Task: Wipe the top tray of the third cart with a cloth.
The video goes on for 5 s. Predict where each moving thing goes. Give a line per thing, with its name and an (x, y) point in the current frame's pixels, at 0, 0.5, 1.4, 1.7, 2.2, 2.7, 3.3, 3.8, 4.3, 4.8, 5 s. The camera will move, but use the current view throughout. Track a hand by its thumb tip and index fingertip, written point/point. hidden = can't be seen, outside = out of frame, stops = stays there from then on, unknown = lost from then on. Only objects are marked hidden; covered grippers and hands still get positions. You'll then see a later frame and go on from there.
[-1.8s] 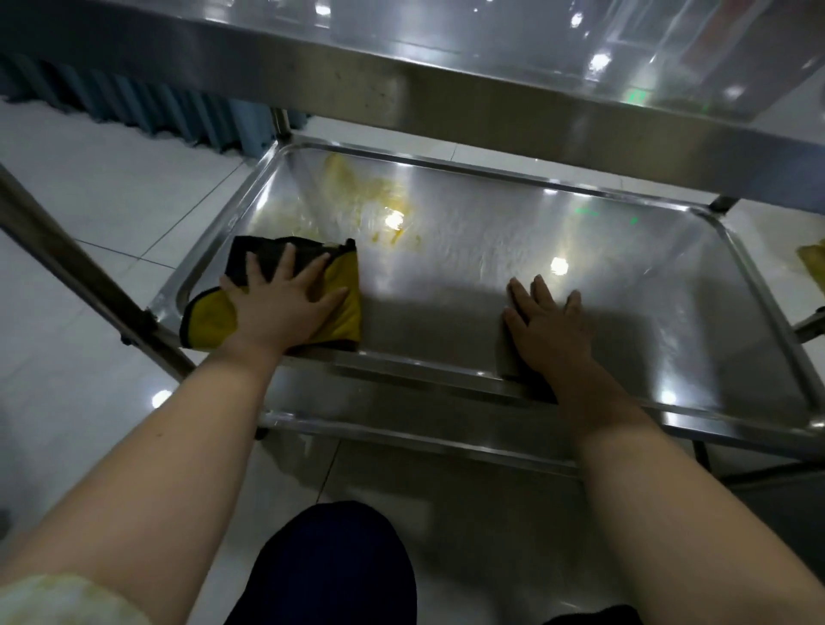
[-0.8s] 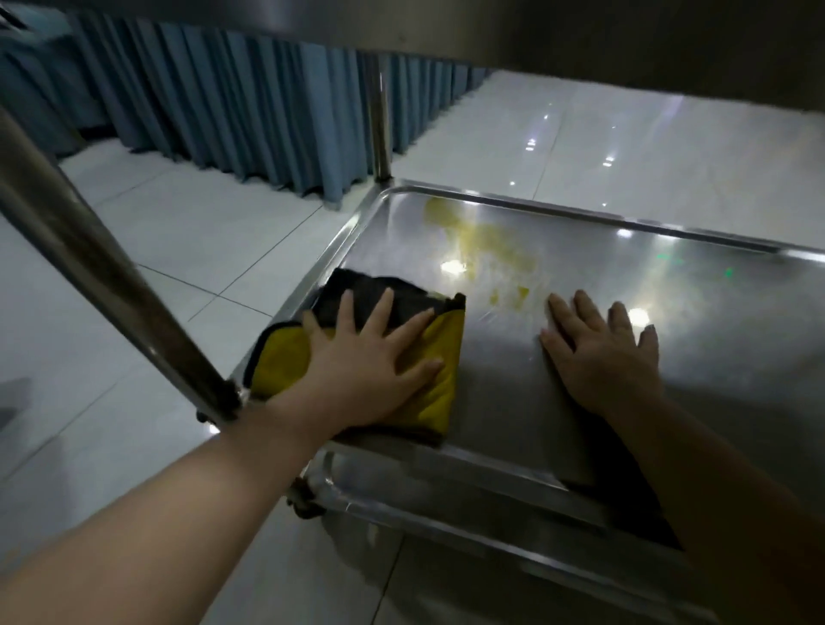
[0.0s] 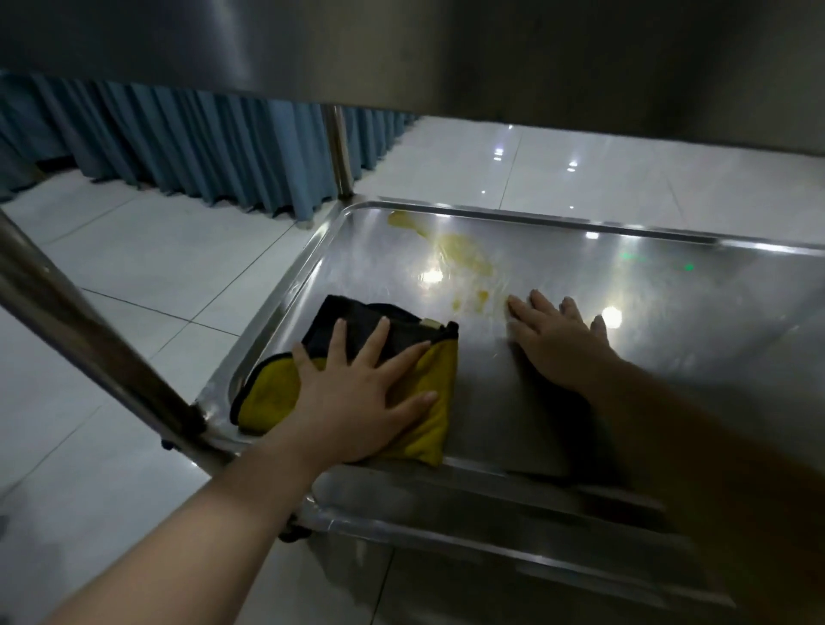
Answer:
yellow and black cleaning cloth: (355, 381) (442, 338) (491, 292) (365, 379) (459, 394) (358, 316) (435, 408) (530, 405) (577, 312) (634, 414) (643, 339)
left hand: (433, 393)/(428, 332) (516, 338)/(507, 291) (560, 300)/(543, 265) (433, 392)/(428, 332) (540, 399)/(519, 340) (428, 306)/(403, 268) (508, 435)/(508, 366) (609, 425)/(604, 364) (648, 331)/(630, 288) (723, 448)/(701, 380) (719, 359)/(711, 314)
right hand: (513, 317)/(515, 289) (577, 302)/(581, 273) (580, 298)/(582, 270) (572, 301)/(576, 272) (567, 300)/(572, 272) (562, 299)/(568, 270) (565, 299)/(568, 270) (682, 312)/(679, 284) (686, 305)/(680, 278) (764, 316)/(753, 288) (768, 315)/(756, 286)

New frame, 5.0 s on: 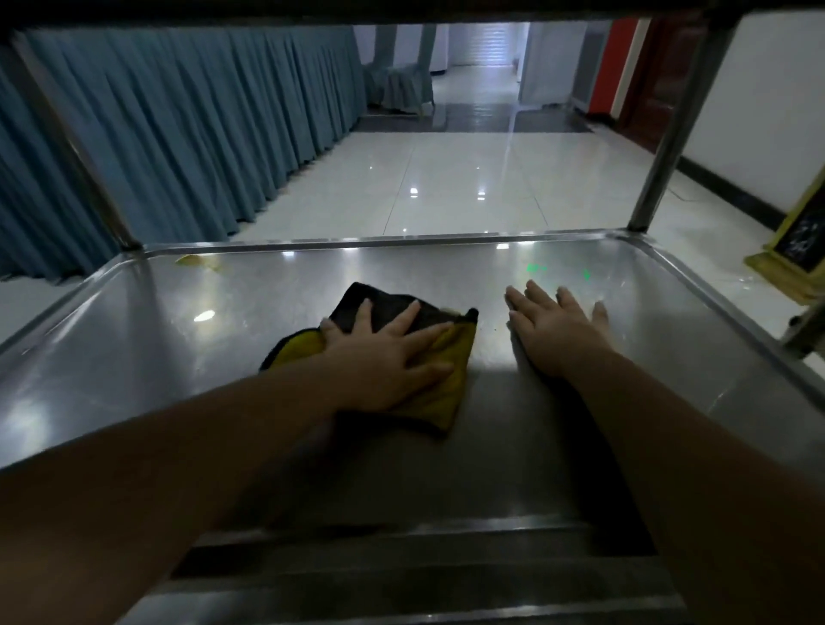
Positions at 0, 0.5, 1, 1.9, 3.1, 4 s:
yellow and black cleaning cloth: (380, 357) (395, 433) (436, 320) (547, 431) (524, 287) (739, 394)
left hand: (447, 364)/(450, 317) (485, 453)/(490, 387) (506, 321)/(483, 286) (452, 324)/(450, 299) (441, 336)/(440, 297) (447, 334)/(447, 299)
right hand: (515, 308)/(509, 281) (518, 307)/(509, 282) (517, 307)/(512, 282) (503, 429)/(499, 355) (479, 274)/(511, 253) (689, 378)/(688, 328)

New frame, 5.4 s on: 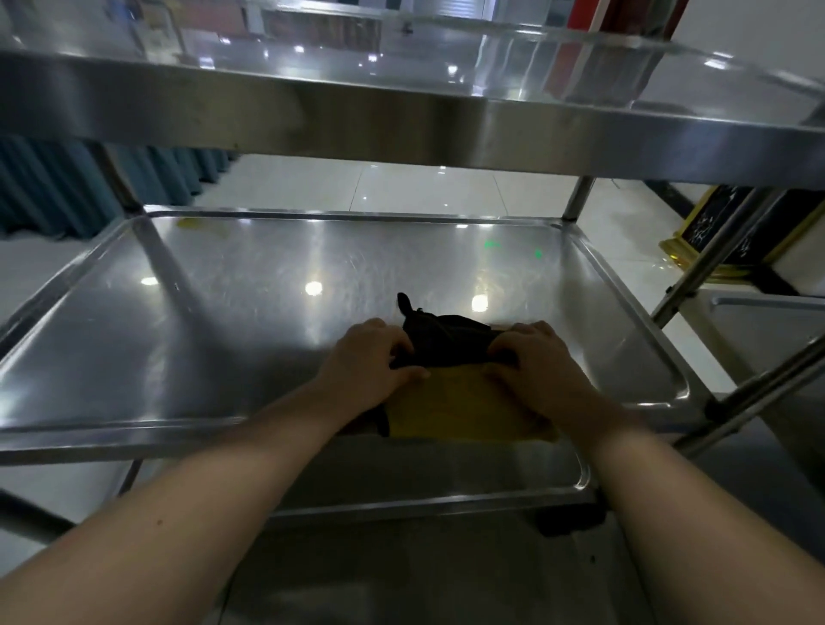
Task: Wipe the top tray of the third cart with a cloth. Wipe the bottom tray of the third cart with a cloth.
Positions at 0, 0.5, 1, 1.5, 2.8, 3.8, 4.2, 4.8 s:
yellow and black cleaning cloth: (455, 380) (477, 368) (478, 364) (541, 463) (458, 461) (446, 402) (466, 476) (446, 416)
left hand: (428, 369)/(413, 352) (454, 316)/(444, 299) (483, 424)/(477, 377) (462, 412)/(475, 389) (432, 458)/(429, 444) (397, 452)/(388, 423) stops
right hand: (484, 359)/(484, 348) (512, 337)/(519, 327) (545, 395)/(533, 380) (610, 429)/(601, 403) (487, 476)/(495, 469) (417, 406)/(429, 377) (435, 480)/(445, 438) (416, 415)/(429, 386)

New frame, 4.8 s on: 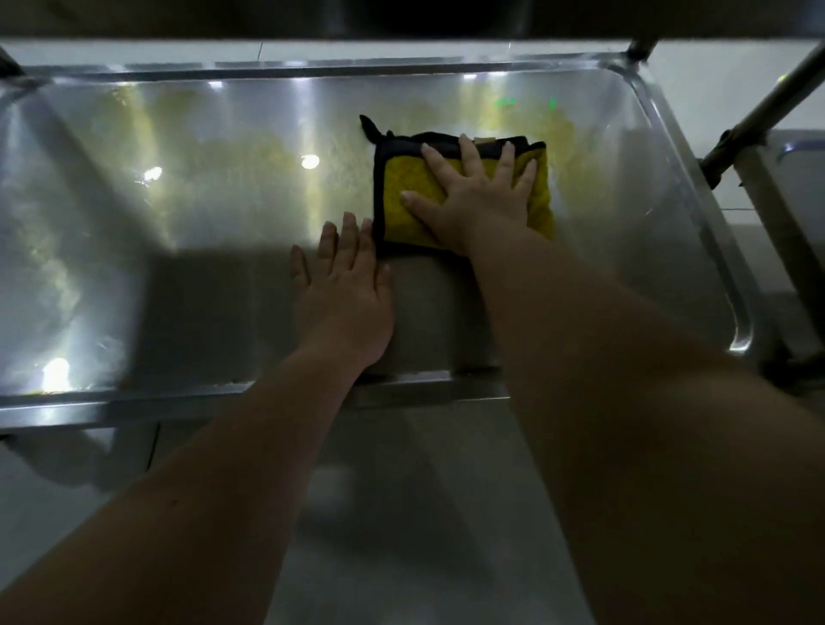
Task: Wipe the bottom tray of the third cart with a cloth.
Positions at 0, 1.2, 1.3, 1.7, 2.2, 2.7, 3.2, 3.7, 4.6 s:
yellow and black cleaning cloth: (462, 195) (638, 229) (640, 234) (504, 276) (543, 310) (692, 312) (399, 331) (340, 335) (331, 199)
left hand: (381, 259)/(363, 212) (376, 275)/(365, 224) (379, 278)/(368, 225) (372, 277)/(361, 225) (379, 278)/(365, 227) (384, 279)/(372, 228) (328, 249)/(326, 191) (417, 329)/(409, 266) (404, 191)/(384, 145)
right hand: (404, 192)/(429, 142) (585, 224)/(610, 178) (579, 229)/(609, 181) (455, 285)/(467, 222) (482, 314)/(505, 245) (631, 312)/(653, 249) (335, 332)/(362, 263) (486, 284)/(497, 236) (419, 251)/(432, 202)

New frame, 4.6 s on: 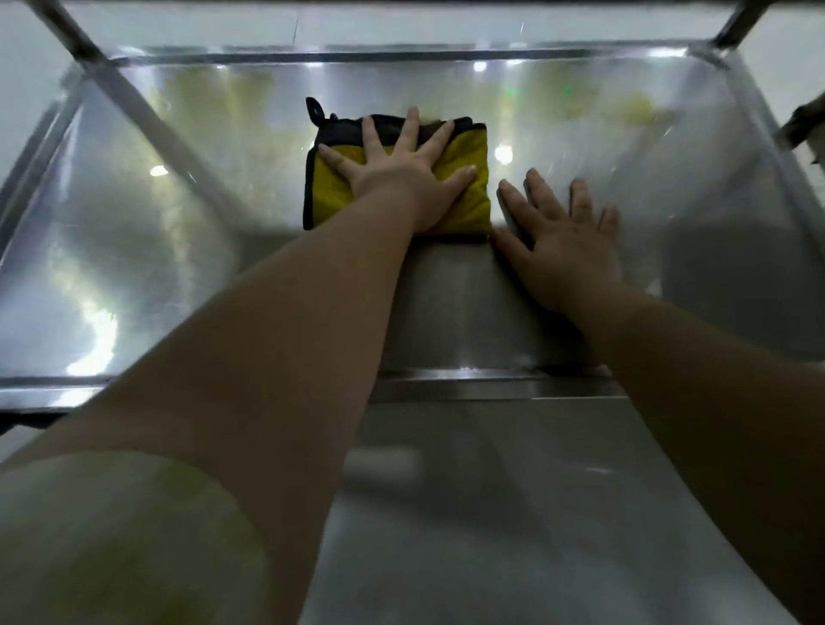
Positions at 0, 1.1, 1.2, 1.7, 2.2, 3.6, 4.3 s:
yellow and black cleaning cloth: (398, 178) (370, 252) (341, 311) (370, 184) (287, 295) (162, 344) (126, 320)
left hand: (477, 167)/(452, 121) (452, 247)/(428, 189) (425, 308)/(408, 241) (447, 176)/(419, 127) (368, 301)/(359, 231) (250, 330)/(232, 261) (207, 322)/(207, 249)
right hand: (494, 229)/(505, 179) (496, 230)/(507, 179) (496, 229)/(506, 178) (493, 229)/(503, 177) (464, 211)/(476, 165) (369, 228)/(375, 182) (371, 227)/(377, 182)

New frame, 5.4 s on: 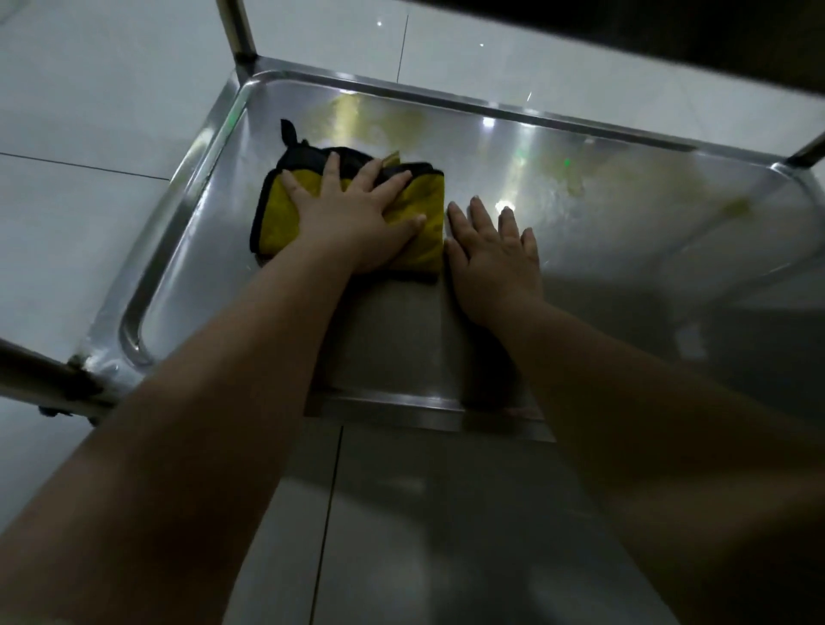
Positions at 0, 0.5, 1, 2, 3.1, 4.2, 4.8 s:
yellow and black cleaning cloth: (351, 215) (309, 271) (284, 320) (234, 332) (338, 348) (492, 281) (472, 333)
left hand: (425, 217)/(407, 170) (396, 264)/(375, 203) (370, 317)/(352, 251) (325, 323)/(305, 257) (430, 343)/(405, 272) (573, 281)/(552, 223) (556, 343)/(532, 277)
right hand: (449, 236)/(455, 199) (447, 241)/(455, 203) (448, 239)/(454, 200) (414, 273)/(410, 220) (577, 242)/(579, 214) (580, 244)/(585, 209) (584, 241)/(584, 205)

